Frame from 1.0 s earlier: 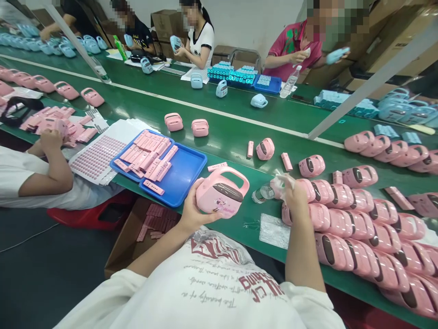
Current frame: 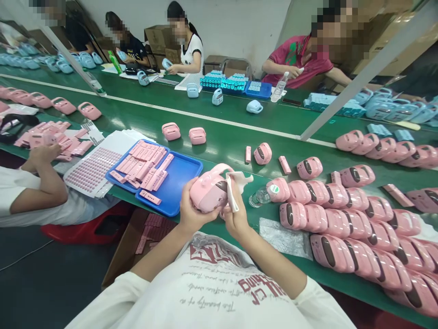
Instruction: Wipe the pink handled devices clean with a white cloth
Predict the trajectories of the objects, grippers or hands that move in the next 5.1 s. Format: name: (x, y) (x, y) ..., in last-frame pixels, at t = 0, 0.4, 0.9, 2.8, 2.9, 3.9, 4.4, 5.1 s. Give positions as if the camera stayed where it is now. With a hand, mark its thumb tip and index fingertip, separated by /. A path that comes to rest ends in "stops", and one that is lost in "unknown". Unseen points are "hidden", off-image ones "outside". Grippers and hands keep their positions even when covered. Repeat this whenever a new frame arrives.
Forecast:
white cloth: (236, 186) (231, 187) (249, 190) (237, 178) (233, 175) (235, 144) (238, 147) (247, 188)
pink handled device: (211, 190) (210, 187) (218, 197) (217, 195) (218, 197) (232, 151) (240, 147) (240, 147)
pink stick-shaped remotes: hidden hidden hidden hidden hidden (153, 181) (174, 171) hidden
left hand: (221, 209)/(198, 180) (220, 207)/(200, 180) (215, 220)/(201, 187) (203, 186)/(217, 189) (204, 190)/(216, 191) (157, 187)/(156, 183) (175, 172)/(178, 178) (223, 184)/(219, 182)
right hand: (224, 210)/(231, 182) (215, 217)/(224, 188) (245, 193)/(238, 177) (236, 186)/(227, 173) (233, 179)/(219, 176) (232, 144)/(233, 146) (240, 141)/(237, 141) (256, 186)/(246, 182)

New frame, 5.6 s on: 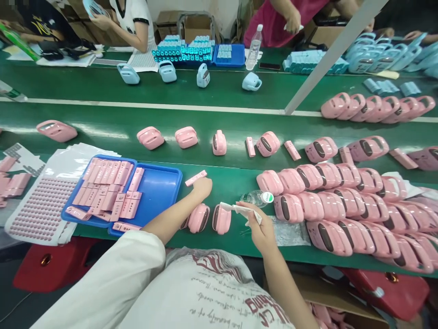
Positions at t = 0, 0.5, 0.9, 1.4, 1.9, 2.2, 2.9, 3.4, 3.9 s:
white cloth: (243, 211) (240, 221) (246, 217) (225, 220) (169, 201) (194, 204) (168, 210) (193, 187) (217, 143)
pink stick-shaped remotes: hidden (199, 194) (213, 241) (189, 236) (168, 227) (153, 202) (166, 195) (183, 203) hidden
left hand: (213, 187)/(209, 183) (201, 199)/(202, 192) (217, 255)/(213, 223) (171, 224)/(200, 217) (157, 192)/(188, 203) (150, 183)/(168, 195) (160, 186)/(183, 192) (182, 188)/(194, 203) (169, 200)/(174, 200)
right hand: (249, 209)/(237, 203) (257, 211)/(248, 208) (270, 217)/(245, 204) (228, 243)/(211, 220) (164, 231)/(154, 207) (204, 203)/(195, 196) (168, 234)/(159, 214) (183, 183)/(183, 189) (211, 146)/(216, 144)

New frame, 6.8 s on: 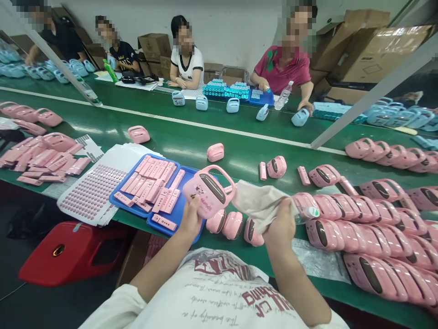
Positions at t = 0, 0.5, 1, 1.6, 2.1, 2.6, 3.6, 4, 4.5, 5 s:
white cloth: (261, 203) (233, 188) (319, 198) (328, 204) (307, 195) (290, 193) (238, 186) (235, 190) (248, 192) (233, 184)
clear plastic bottle: (306, 213) (306, 213) (292, 217) (295, 215) (326, 198) (316, 198) (289, 201) stops
pink handled device: (209, 191) (211, 194) (209, 194) (215, 195) (217, 194) (217, 193) (218, 195) (218, 195) (227, 191) (229, 195)
left hand: (199, 194)/(198, 183) (212, 198)/(207, 185) (192, 189)/(200, 185) (193, 188)/(204, 185) (218, 212)/(202, 189) (219, 210)/(203, 186) unknown
right hand: (278, 205)/(257, 194) (237, 200)/(226, 186) (315, 201)/(311, 202) (331, 206)/(333, 207) (321, 197)/(316, 200) unknown

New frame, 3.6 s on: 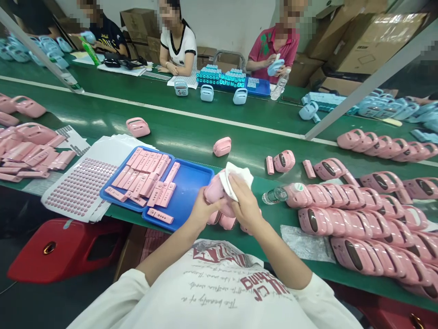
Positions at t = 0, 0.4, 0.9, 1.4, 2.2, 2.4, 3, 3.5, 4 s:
white cloth: (236, 178) (233, 183) (246, 183) (231, 176) (242, 173) (238, 171) (239, 165) (262, 152) (241, 155)
pink handled device: (215, 187) (215, 188) (224, 184) (226, 187) (230, 193) (231, 195) (228, 185) (253, 157) (258, 155)
pink stick-shaped remotes: hidden hidden hidden hidden hidden hidden hidden (165, 190) (199, 183)
right hand: (229, 195)/(225, 177) (226, 200)/(224, 177) (242, 189)/(233, 180) (219, 201)/(212, 184) (243, 170)/(231, 175) (233, 172)/(227, 177) (231, 171)/(236, 173) (254, 156)/(257, 153) (244, 150)/(239, 150)

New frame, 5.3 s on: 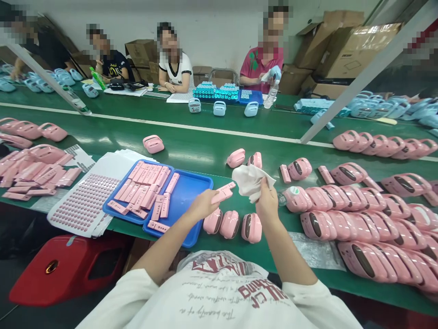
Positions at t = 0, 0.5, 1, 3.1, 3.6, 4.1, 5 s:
white cloth: (250, 181) (263, 194) (261, 195) (227, 181) (251, 153) (253, 161) (291, 181)
clear plastic bottle: (288, 195) (288, 195) (288, 195) (288, 195) (288, 195) (288, 195) (278, 198)
pink handled device: (236, 158) (236, 158) (236, 158) (236, 158) (244, 157) (248, 157) (218, 191)
pink stick-shaped remotes: (223, 193) hidden hidden (214, 176) (214, 166) (232, 155) (242, 163)
left hand: (221, 203)/(221, 197) (233, 209)/(229, 204) (238, 202)/(236, 198) (212, 182)/(215, 186) (216, 175)/(213, 178) (238, 166)/(236, 164) (205, 193)/(211, 189)
right hand: (262, 176)/(250, 178) (273, 191)/(262, 191) (270, 193)/(261, 193) (234, 171)/(228, 179) (248, 150)/(251, 153) (248, 153)/(249, 154) (295, 184)/(292, 185)

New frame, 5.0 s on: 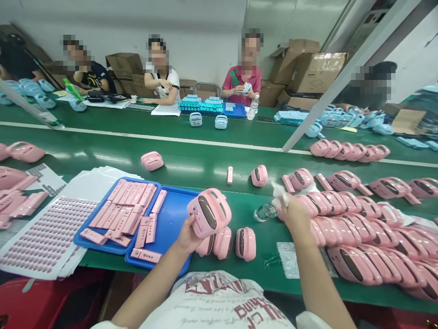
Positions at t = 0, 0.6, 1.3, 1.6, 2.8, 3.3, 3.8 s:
white cloth: (280, 193) (292, 200) (304, 211) (312, 204) (236, 204) (211, 238) hidden
clear plastic bottle: (269, 210) (272, 212) (330, 207) (278, 208) (268, 215) stops
pink handled device: (209, 212) (206, 239) (197, 240) (197, 238) (220, 231) (217, 227) (215, 225)
left hand: (196, 213)/(202, 208) (188, 233)/(202, 224) (185, 238)/(194, 221) (187, 238)/(196, 220) (222, 254)/(205, 217) unknown
right hand: (283, 196)/(281, 196) (292, 198)/(297, 192) (315, 203)/(300, 186) (312, 203)/(311, 190) (247, 216)/(235, 210) (209, 254)/(201, 236) unknown

